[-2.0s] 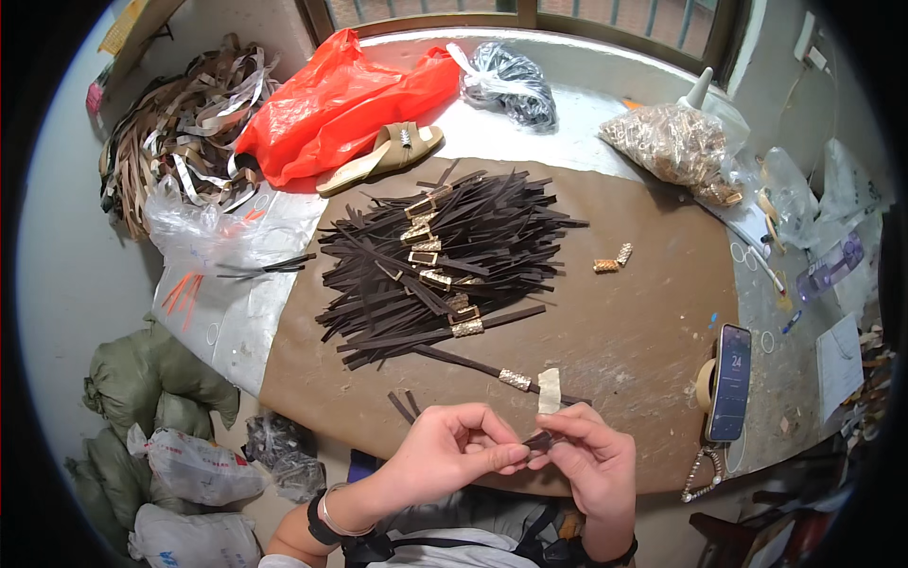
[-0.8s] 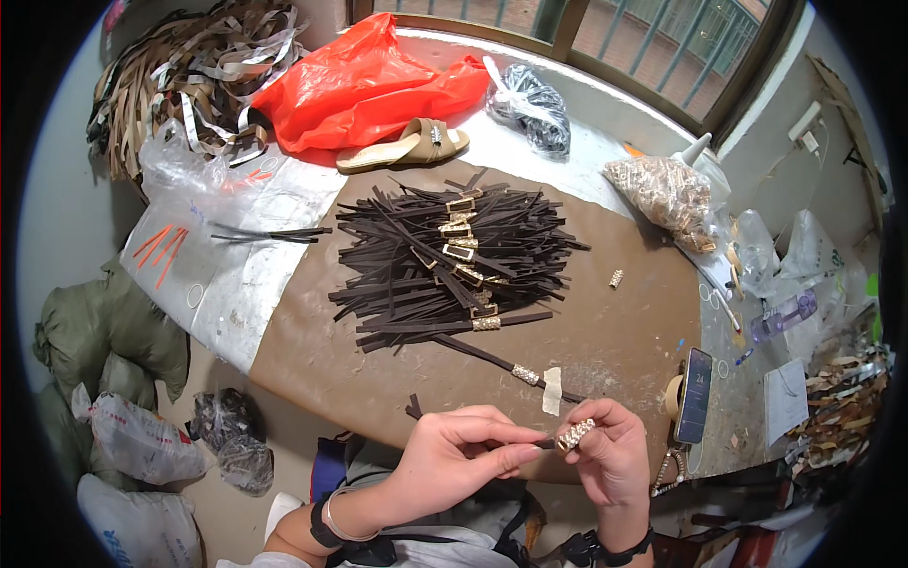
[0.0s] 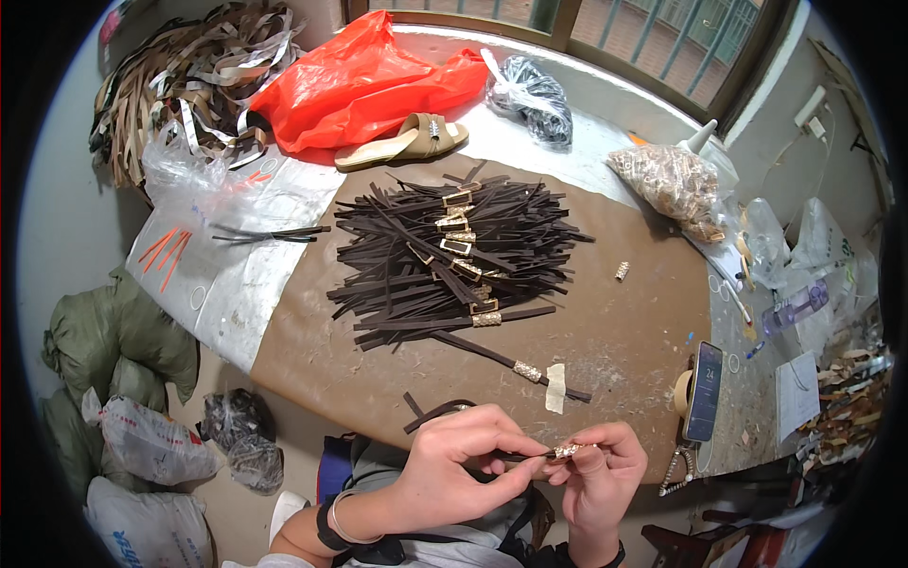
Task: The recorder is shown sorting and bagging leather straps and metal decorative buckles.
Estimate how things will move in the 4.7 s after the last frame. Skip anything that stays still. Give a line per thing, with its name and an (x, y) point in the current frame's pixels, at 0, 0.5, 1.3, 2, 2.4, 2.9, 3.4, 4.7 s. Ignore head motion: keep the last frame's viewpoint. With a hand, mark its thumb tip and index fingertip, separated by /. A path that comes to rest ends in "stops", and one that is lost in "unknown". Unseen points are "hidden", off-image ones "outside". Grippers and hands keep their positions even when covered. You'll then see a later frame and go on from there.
dark brown leather straps: (497, 454) (453, 404) (458, 401) (546, 449) (518, 444) (522, 454) (524, 451) (498, 395)
gold metal buckle: (566, 452) (554, 457) (555, 425) (548, 444) (540, 439) (541, 453) (541, 451) (524, 395)
left hand: (532, 464)/(543, 448) (527, 462)/(537, 452) (526, 435)/(529, 419) (522, 452)/(533, 436) (514, 440)/(527, 428) (514, 451)/(532, 438) (497, 447)/(532, 434) (489, 401)/(515, 388)
right hand: (589, 443)/(585, 435) (576, 445)/(577, 441) (555, 450)/(569, 434) (623, 451)/(640, 443) (543, 452)/(563, 427) (549, 446)/(582, 423) (552, 444)/(582, 433) (582, 454)/(583, 441)

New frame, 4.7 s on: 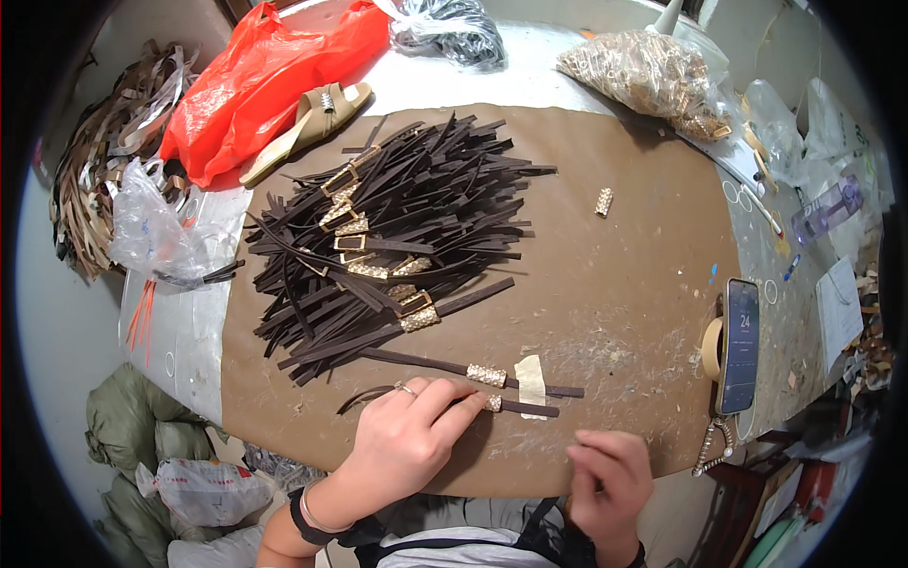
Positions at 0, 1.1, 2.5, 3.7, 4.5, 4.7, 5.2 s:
dark brown leather straps: (468, 400) (472, 398) (484, 399) (418, 321) hidden hidden hidden
gold metal buckle: (491, 403) (489, 398) (492, 398) (447, 311) hidden hidden hidden
dark brown leather straps: (213, 275) (213, 275) (213, 275) (243, 281) (229, 329) (210, 312) (194, 251)
clear plastic bag: (153, 227) (153, 227) (153, 227) (185, 209) (222, 209) (218, 214) (239, 201)
bundle of brown straps with gold buckles: (376, 199) (376, 199) (376, 199) (376, 199) (362, 208) (362, 210) (353, 221)
left hand: (449, 418)/(476, 398) (452, 409)/(477, 394) (466, 412)/(474, 396) (232, 290)/(237, 277) (218, 341)/(217, 337) (211, 330)/(210, 327) (192, 246)/(192, 249)
right hand: (583, 460)/(577, 451) (555, 434)/(555, 422) (578, 425)/(577, 412) (597, 411)/(594, 397) (405, 289)/(326, 184) (395, 263)/(354, 189) (381, 253)/(348, 215)

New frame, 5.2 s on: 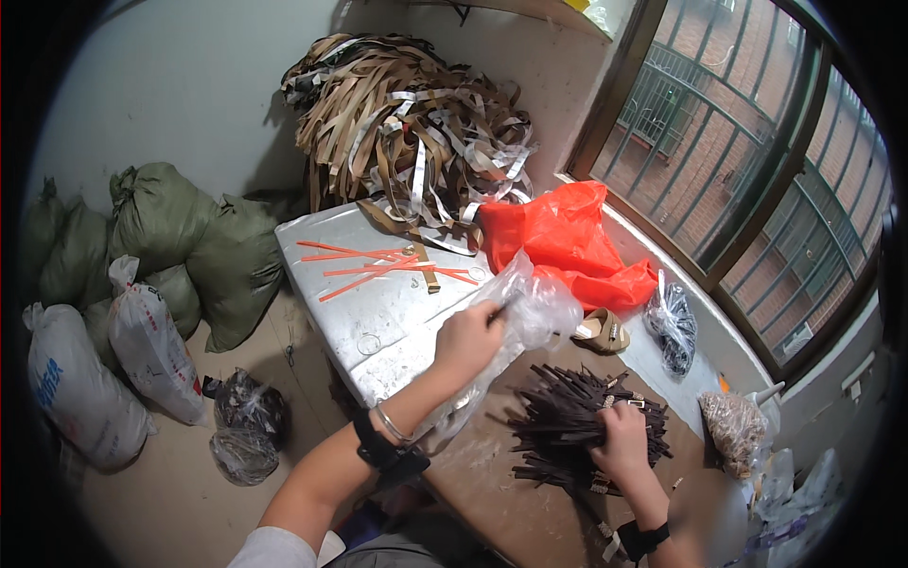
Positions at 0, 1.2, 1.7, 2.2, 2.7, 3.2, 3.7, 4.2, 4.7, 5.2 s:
dark brown leather straps: (492, 317) (432, 364) (412, 415) (508, 473) (533, 495) (427, 282) (433, 336) (623, 531) (623, 564) outside
gold metal buckle: (682, 482) (682, 482) (682, 482) (682, 482) (682, 482) (682, 482) (675, 490) (669, 498) outside outside
clear plastic bag: (525, 315) (497, 297) (465, 293) (472, 285) stops
bundle of brown straps with gold buckles: (589, 409) (535, 335) (493, 317) stops
single dark brown leather strap: hidden hidden hidden hidden (577, 487) outside (596, 373) (575, 379) stops
left hand: (510, 322)/(499, 317) (436, 310)/(440, 327) (417, 354)/(426, 360) (534, 475)/(532, 492) (575, 440)/(573, 460) (445, 217)/(460, 235) (451, 282)/(465, 339) (598, 536)/(600, 534) outside/(603, 565) outside
right hand: (597, 440)/(607, 413) (534, 368)/(529, 345) (490, 311)/(506, 273) (523, 460)/(516, 434) (620, 491)/(619, 476) (631, 559)/(634, 552) (644, 399)/(639, 379) (665, 507)/(671, 503) outside/(627, 562) outside/(610, 567)

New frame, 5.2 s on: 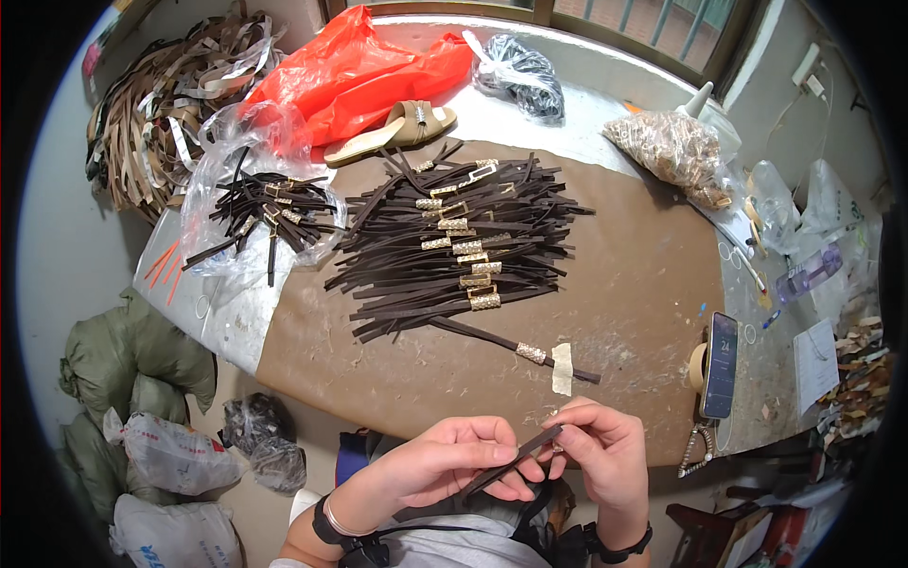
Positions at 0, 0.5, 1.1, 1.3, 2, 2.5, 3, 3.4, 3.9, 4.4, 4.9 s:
dark brown leather straps: (519, 453) (536, 440) (546, 442) (546, 443) (539, 453) (551, 452) (542, 443) (535, 445) (495, 458) (497, 462) (522, 448)
gold metal buckle: (556, 446) (565, 429) (578, 440) (577, 440) (576, 437) (589, 414) (578, 431) (548, 442) (517, 452) (494, 463) (526, 451)
left hand: (500, 443)/(515, 456) (518, 455)/(515, 444) (527, 452)/(541, 443) (525, 452)/(539, 444) (516, 454)/(531, 451) (528, 461)/(533, 452) (531, 456)/(543, 440) (523, 451)/(540, 433) (512, 466)/(522, 448) (507, 467)/(511, 458) (517, 449)/(526, 442)
right hand: (558, 433)/(549, 421) (563, 434)/(552, 416) (576, 440)/(565, 419) (578, 440)/(568, 415) (565, 448)/(558, 435) (567, 447)/(563, 436) (566, 449)/(564, 424) (565, 450)/(571, 433) (553, 455)/(560, 449) (555, 464)/(542, 460) (556, 450)/(565, 422)

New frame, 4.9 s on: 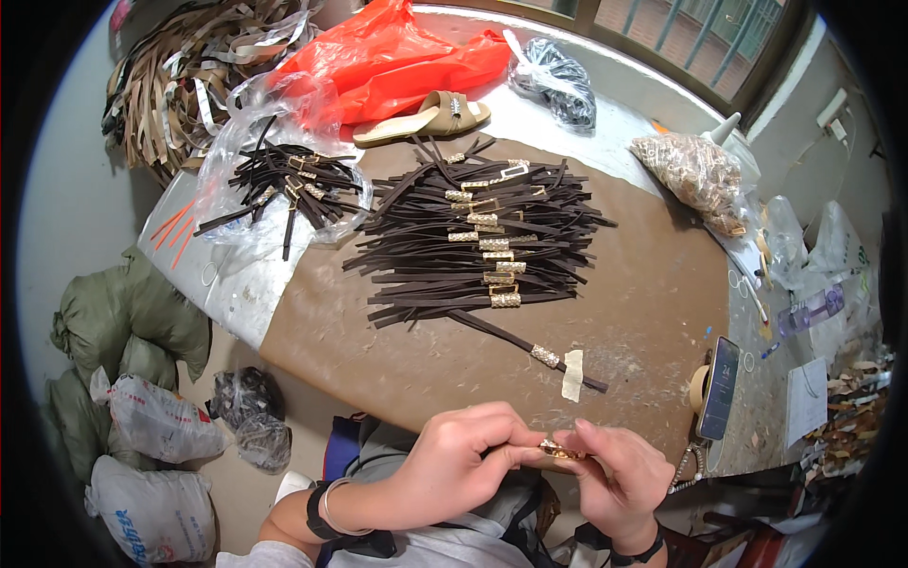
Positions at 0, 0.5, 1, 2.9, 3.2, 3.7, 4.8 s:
dark brown leather straps: (532, 449) (526, 450) (500, 415) (481, 428) (486, 433) (536, 433) (527, 379)
gold metal buckle: (555, 449) (548, 453) (523, 408) (496, 427) (501, 430) (527, 431) (538, 378)
left hand: (526, 449)/(536, 443) (511, 440)/(521, 372) (489, 421)/(502, 390) (476, 427)/(486, 412) (473, 427)/(487, 416) (495, 436)/(513, 423) (518, 383)/(534, 369)
right hand: (565, 452)/(581, 425) (557, 454)/(584, 420) (540, 435)/(543, 419) (510, 428)/(536, 397) (513, 425)/(530, 388) (629, 438)/(606, 435) (548, 441)/(558, 413)

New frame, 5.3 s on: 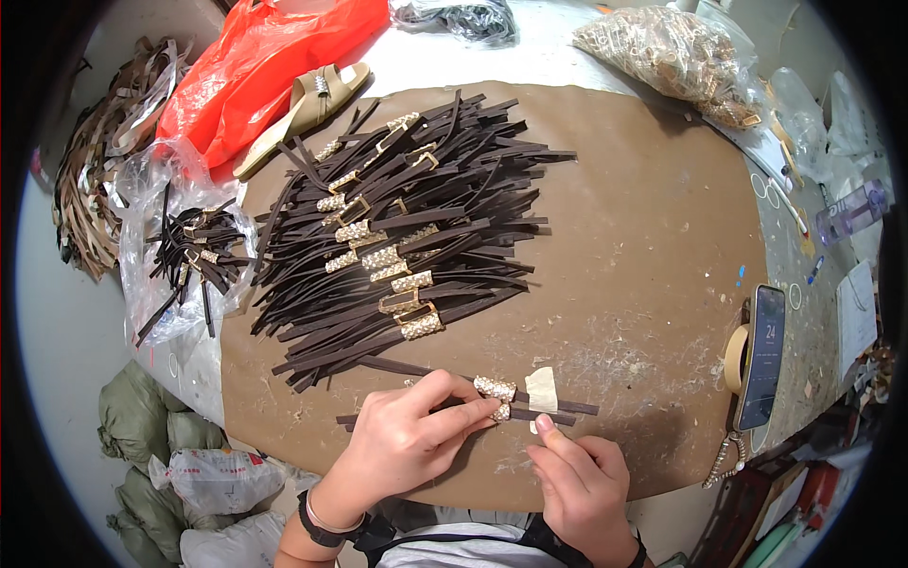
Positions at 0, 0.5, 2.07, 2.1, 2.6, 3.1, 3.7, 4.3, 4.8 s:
dark brown leather straps: (482, 412) (477, 411) (423, 421) (424, 420) (357, 398) (385, 365) (309, 397) (309, 397) hidden
gold metal buckle: (501, 412) (498, 411) (466, 421) (466, 422) (411, 398) (433, 371) (405, 389) (405, 389) hidden
clear plastic bag: (182, 230) (182, 230) (182, 230) (182, 230) (182, 230) (182, 230) (182, 230) (182, 230) (147, 232)
bundle of brown straps with gold buckles: (390, 173) (390, 173) (390, 173) (390, 173) (380, 181) (415, 188) (420, 175) (418, 74) (240, 191)
left hand: (477, 421)/(492, 403) (463, 419)/(486, 401) (480, 408)/(462, 386) (477, 406)/(459, 386) (382, 360)/(366, 346) (400, 354)/(391, 335) (254, 311)/(237, 292) (135, 304)/(120, 296) (100, 233)/(107, 234)
right hand: (540, 471)/(536, 452) (574, 438)/(579, 428) (489, 443)/(466, 392) (489, 441)/(463, 390) (309, 199)/(298, 136) (415, 284)/(365, 167) (391, 251)/(359, 166) (344, 126)/(339, 68) (186, 249)/(191, 198)

